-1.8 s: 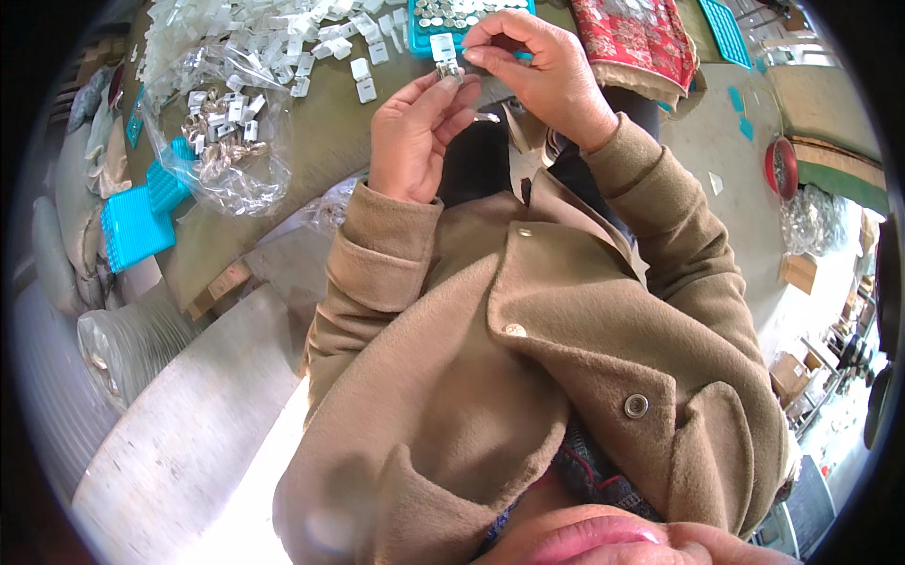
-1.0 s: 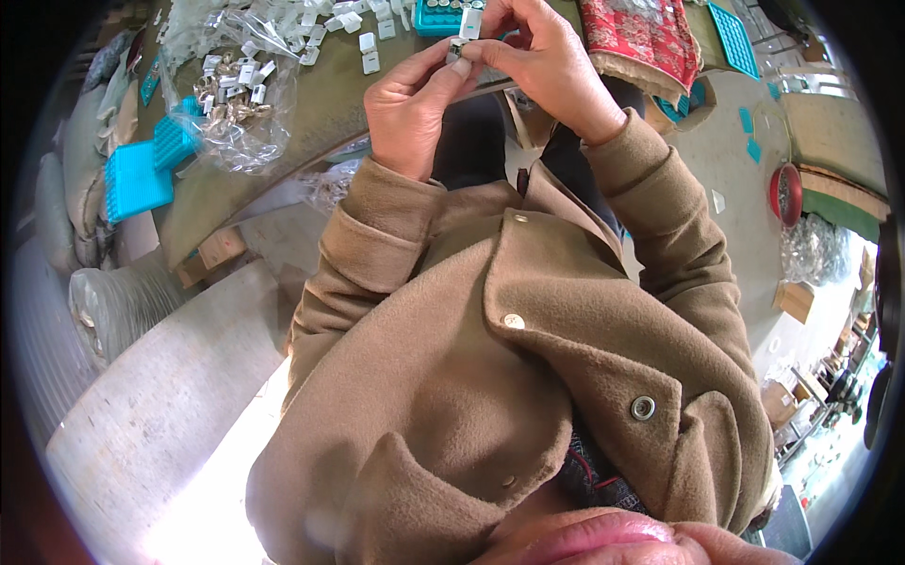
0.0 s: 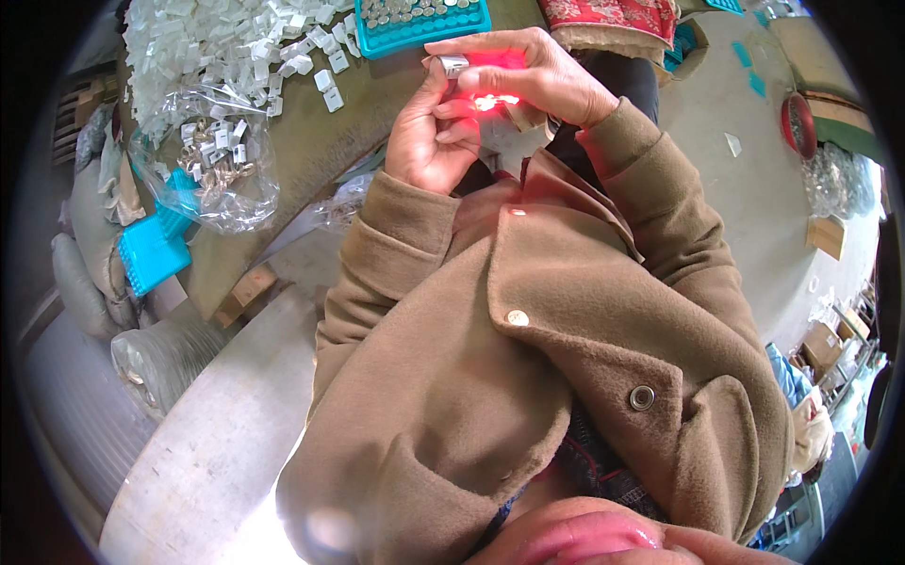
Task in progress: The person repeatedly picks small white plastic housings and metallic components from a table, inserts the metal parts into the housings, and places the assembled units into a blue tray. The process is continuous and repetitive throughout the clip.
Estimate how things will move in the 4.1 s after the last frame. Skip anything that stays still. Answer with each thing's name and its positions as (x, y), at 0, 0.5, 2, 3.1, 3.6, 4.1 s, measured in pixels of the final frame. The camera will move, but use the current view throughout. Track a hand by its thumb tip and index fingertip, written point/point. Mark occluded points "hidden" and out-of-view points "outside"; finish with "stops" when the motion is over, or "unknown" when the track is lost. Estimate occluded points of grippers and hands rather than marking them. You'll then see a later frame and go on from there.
small white hinged plastic housing: (452, 65) (489, 71) (478, 37) (446, 78) hidden hidden
coiled LED wire with small circuit board: (491, 102) (502, 97) (507, 110) (454, 144) hidden hidden
left hand: (424, 64)/(451, 58) (464, 59)/(484, 63) (446, 38)/(482, 35) (443, 75)/(454, 78) (308, 75)/(303, 80) (304, 80)/(310, 83)
right hand: (459, 76)/(430, 50) (500, 80)/(479, 52) (524, 5)/(515, 4) (459, 73)/(453, 66) outside outside

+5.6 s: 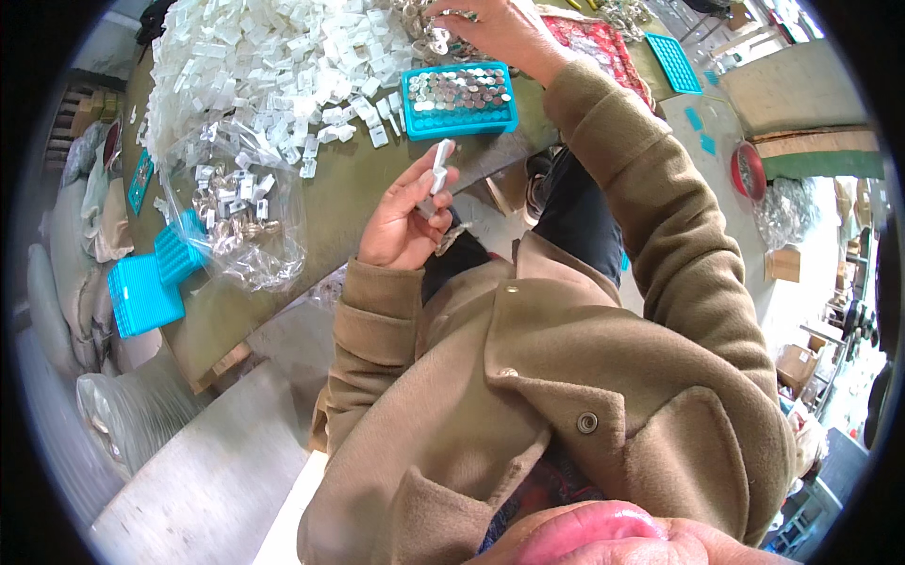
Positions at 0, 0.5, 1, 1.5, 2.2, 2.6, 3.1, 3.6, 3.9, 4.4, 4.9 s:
small white hinged plastic housing: (441, 162) (425, 153) (416, 166) (406, 171) (423, 183) (439, 146) (448, 135) (456, 136) (457, 135) (429, 149) (425, 151)
small white hinged plastic housing: (426, 206) (422, 202) (435, 204) (434, 206) (432, 207) (444, 198) hidden hidden hidden (424, 206) (415, 208)
coiled LED wire with small circuit board: hidden (462, 163) (462, 233) (454, 218) (450, 237) (479, 224) (468, 209) (473, 211) (475, 207) (456, 223) (470, 228)
left hand: (423, 177)/(443, 151) (416, 161)/(433, 152) (435, 166)/(437, 158) (446, 164)/(441, 157) (429, 160)/(443, 154) (431, 153)/(450, 141) (442, 157)/(440, 132) (450, 160)/(445, 135) (454, 159)/(450, 141) (423, 155)/(432, 149) (408, 156)/(419, 152)
right hand: (445, 19)/(441, 11) (430, 129)/(409, 131) (451, 144)/(447, 141) (458, 144)/(456, 142) (480, 142)/(479, 139) (469, 169)/(469, 169) (472, 156)/(468, 159) (467, 160)/(467, 161) (466, 164)/(463, 163) (476, 168)/(471, 159) (473, 172)/(475, 167)

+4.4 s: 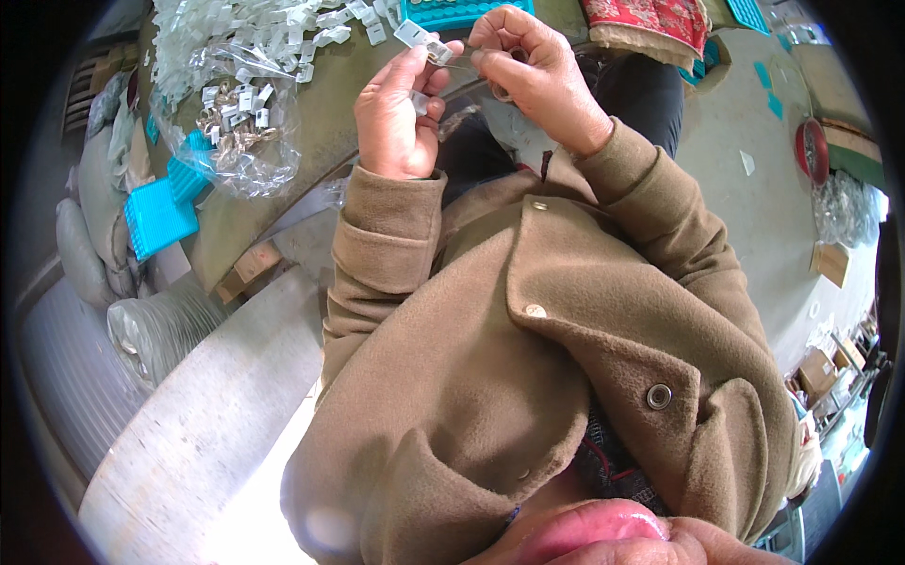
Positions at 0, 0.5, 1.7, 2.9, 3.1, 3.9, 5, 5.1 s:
small white hinged plastic housing: (424, 42) (424, 46) (476, 28) (466, 24) (464, 21) (466, 31) stops
small white hinged plastic housing: (419, 103) (413, 106) (460, 88) hidden hidden (451, 97) stops
coiled LED wire with small circuit board: (455, 121) (473, 128) (489, 100) (482, 90) (480, 94) (481, 99) stops
left hand: (416, 48)/(430, 43) (403, 52)/(418, 47) (468, 43)/(482, 37) (468, 46)/(470, 31) (469, 46)/(469, 30) (463, 47)/(469, 41) (471, 51)/(477, 42) (471, 52)/(477, 43)
right hand: (479, 60)/(472, 51) (475, 65)/(476, 59) outside (479, 41)/(477, 22) (477, 40)/(477, 22) (489, 43)/(480, 36) (486, 41)/(473, 27) (486, 42)/(473, 29)

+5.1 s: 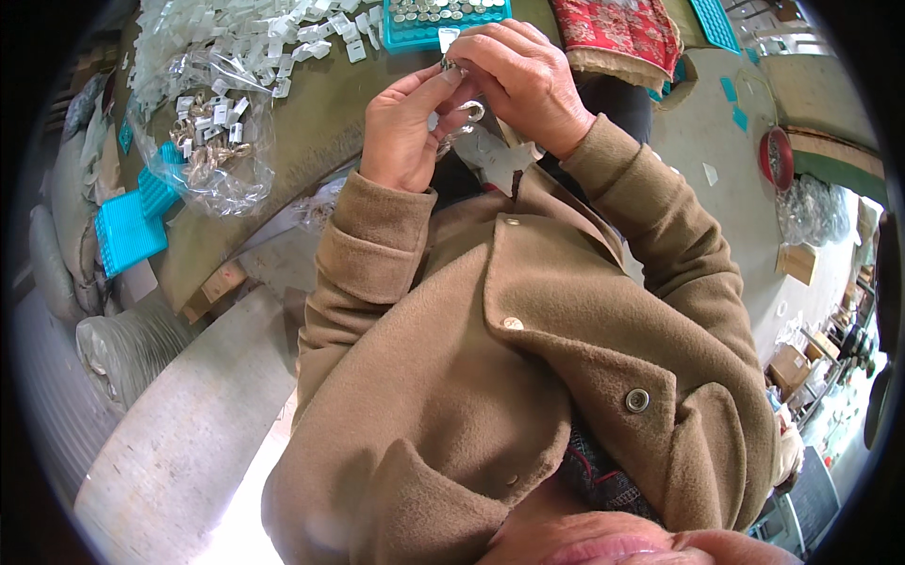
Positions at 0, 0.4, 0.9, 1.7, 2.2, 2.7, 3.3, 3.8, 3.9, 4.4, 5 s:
small white hinged plastic housing: (450, 51) (448, 56) (456, 48) (461, 66) (504, 89) (543, 61) (528, 49) (507, 44) (503, 45) (486, 65) hidden
small white hinged plastic housing: (431, 121) (434, 123) (438, 124) (443, 123) (472, 126) (483, 115) (496, 102) hidden hidden hidden hidden
coiled LED wire with small circuit board: (464, 120) (468, 124) (474, 130) (507, 148) (523, 125) (520, 133) (521, 134) (506, 131) (504, 134) (482, 139) (384, 125)
left hand: (450, 74)/(456, 65) (448, 76)/(451, 58) (443, 74)/(457, 66) (435, 63)/(458, 59) (484, 79)/(497, 81) (540, 61)/(554, 64) (503, 43)/(532, 49) (477, 37)/(510, 47) (476, 32)/(515, 41) (470, 54)/(487, 67) (345, 59)/(364, 67)
right hand: (466, 64)/(455, 51) (461, 69)/(452, 52) (454, 52)/(457, 61) (468, 91)/(440, 52) (513, 104)/(496, 69) (591, 8)/(589, 5) (588, 14)/(574, 5) (526, 33)/(512, 25) (518, 38)/(508, 30) (506, 57)/(498, 53) (473, 53)/(456, 37)

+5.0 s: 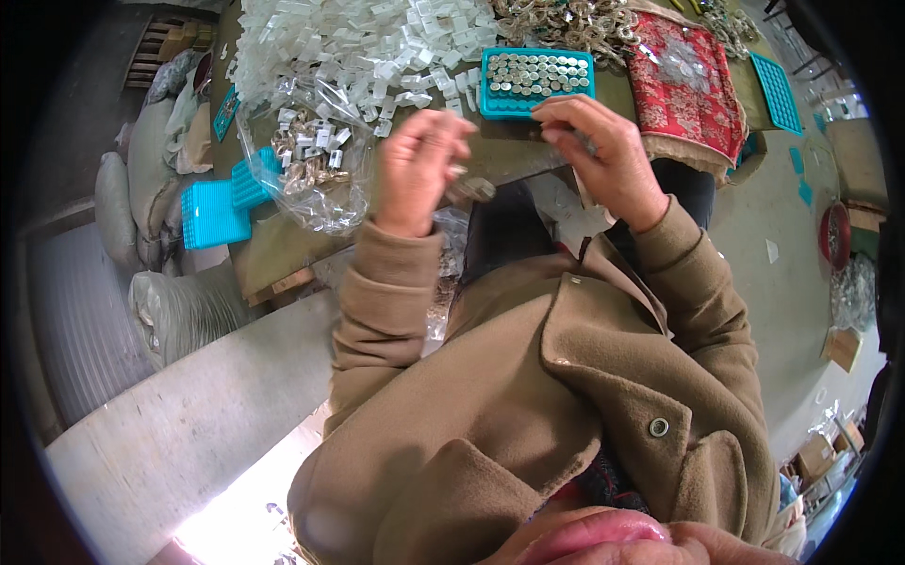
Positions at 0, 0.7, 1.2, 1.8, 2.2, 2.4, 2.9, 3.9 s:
small white hinged plastic housing: hidden hidden (443, 119) (448, 119) (441, 108) (443, 109) (423, 113) (485, 129)
coiled LED wire with small circuit board: hidden hidden hidden hidden hidden hidden (456, 83) (515, 172)
left hand: (446, 121)/(461, 130) (409, 105)/(404, 93) (447, 113)/(439, 107) (463, 113)/(468, 109) (469, 102)/(480, 106) (470, 101)/(484, 106) (438, 89)/(465, 85) (494, 120)/(511, 131)
right hand: (557, 134)/(544, 118) (580, 100)/(568, 88) (542, 10)/(546, 11) (533, 23)/(547, 21) (536, 31)/(542, 31) (529, 34)/(534, 29) (483, 87)/(454, 77) (538, 130)/(524, 110)

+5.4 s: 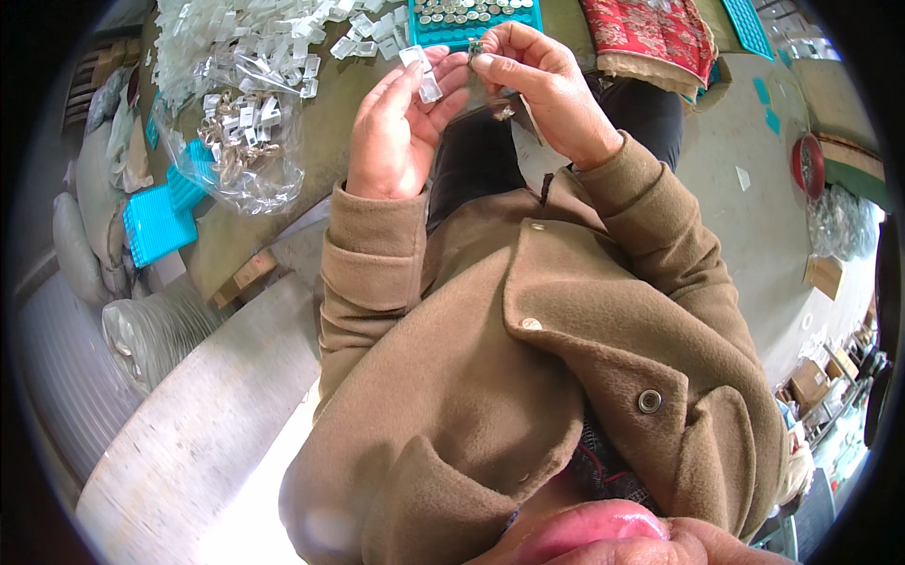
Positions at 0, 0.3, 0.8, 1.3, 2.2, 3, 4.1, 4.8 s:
small white hinged plastic housing: (421, 75) (434, 45) (451, 44) (440, 42) (448, 42) (429, 63) (428, 56) (489, 67)
coiled LED wire with small circuit board: (503, 109) (488, 130) (490, 114) (492, 110) (486, 107) (485, 115) hidden (531, 110)
left hand: (416, 62)/(440, 48) (427, 59)/(446, 42) (444, 71)/(446, 44) (441, 71)/(437, 40) (441, 69)/(440, 41) (427, 72)/(434, 64) (411, 67)/(437, 57) (490, 80)/(500, 73)
right hand: (481, 56)/(478, 52) (467, 79)/(465, 76) (473, 67)/(468, 68) (474, 59)/(467, 62) (460, 68)/(460, 69) (461, 84)/(455, 75) (495, 68)/(498, 60) (533, 10)/outside

